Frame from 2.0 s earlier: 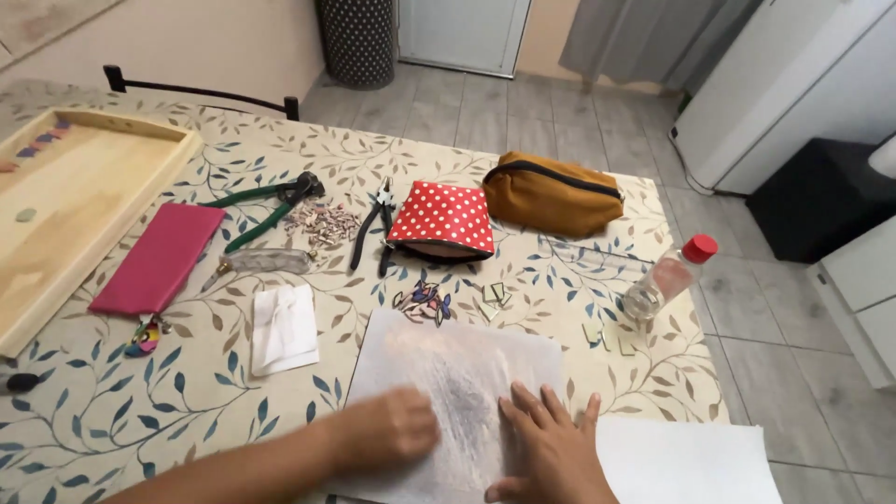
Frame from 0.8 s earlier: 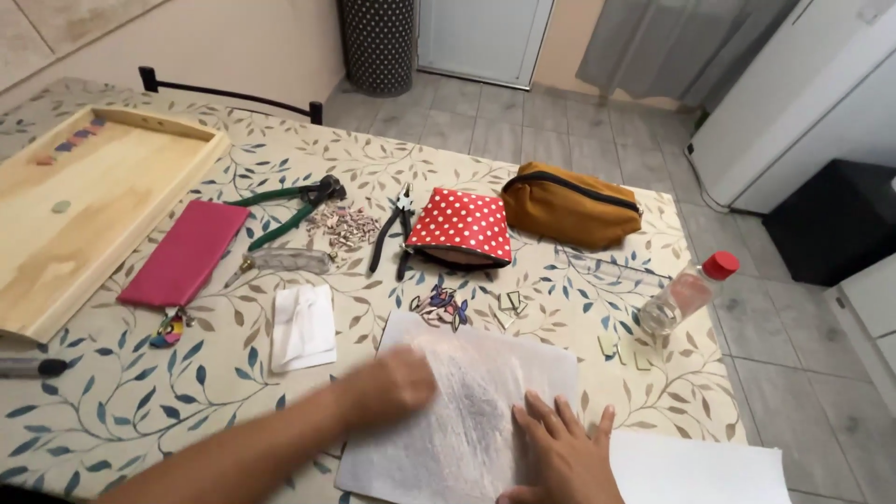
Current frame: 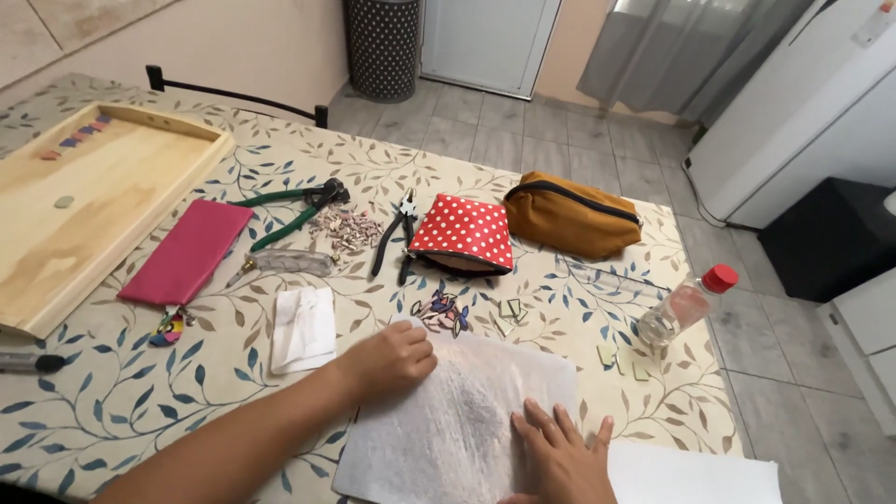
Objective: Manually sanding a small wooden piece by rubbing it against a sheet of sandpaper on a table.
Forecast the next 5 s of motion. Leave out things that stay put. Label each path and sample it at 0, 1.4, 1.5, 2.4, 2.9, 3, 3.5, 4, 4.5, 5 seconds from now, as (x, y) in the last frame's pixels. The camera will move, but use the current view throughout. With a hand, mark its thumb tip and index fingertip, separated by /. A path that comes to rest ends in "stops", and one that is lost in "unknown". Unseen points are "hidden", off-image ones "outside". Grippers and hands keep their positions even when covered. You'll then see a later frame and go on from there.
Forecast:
left hand: (428, 372)/(412, 391) (492, 378)/(483, 390) (493, 380)/(486, 385) (489, 387)/(485, 378) (488, 389)/(492, 383) (489, 390)/(492, 383) (492, 389)/(499, 384) (495, 473)/(476, 471) (455, 411)/(448, 418) (483, 470)/(469, 465)
right hand: outside/(516, 414) (491, 387)/(471, 384) (495, 390)/(480, 385) (501, 404)/(505, 392) (501, 403)/(505, 394) (502, 403)/(505, 394) (493, 408)/(498, 393) (516, 480)/(512, 386) stops

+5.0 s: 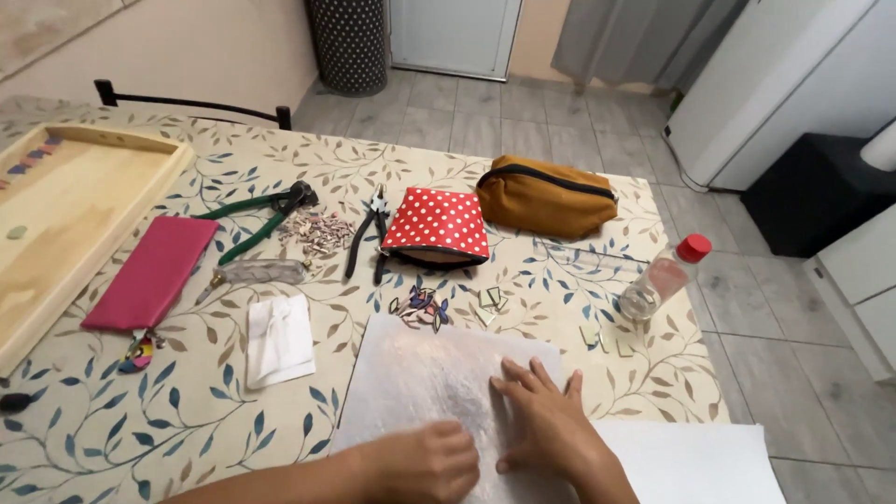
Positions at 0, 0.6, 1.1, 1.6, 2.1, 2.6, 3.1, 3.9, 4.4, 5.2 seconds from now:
small pale triangular wooden piece: hidden hidden hidden (437, 383) (458, 421) hidden hidden hidden hidden hidden
left hand: (466, 471)/(453, 467) (406, 369)/(401, 388) (418, 400)/(407, 419) (431, 387)/(436, 388) (452, 415)/(452, 414) (457, 447)/(459, 450) (451, 441)/(448, 451) (406, 385)/(415, 403) (412, 414)/(407, 431) (424, 448)/(404, 459)

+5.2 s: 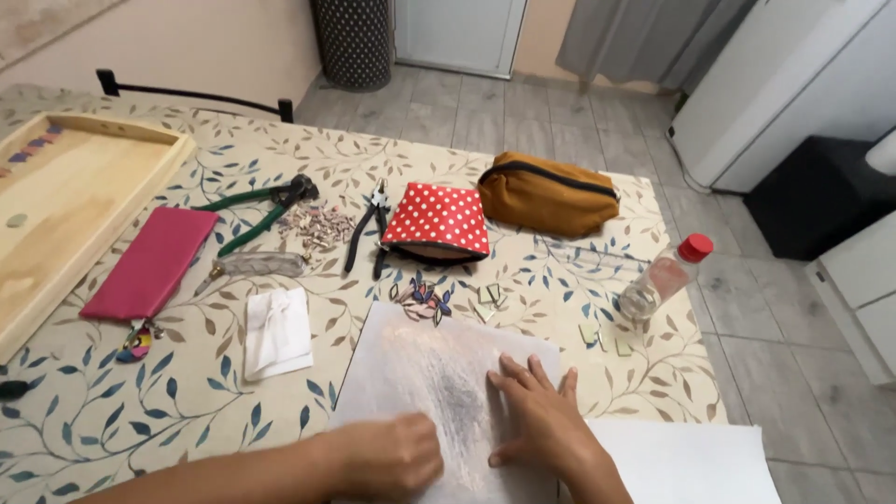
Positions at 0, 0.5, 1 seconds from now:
left hand: (422, 445)/(402, 455) (400, 410)/(387, 423) (383, 385)/(373, 398)

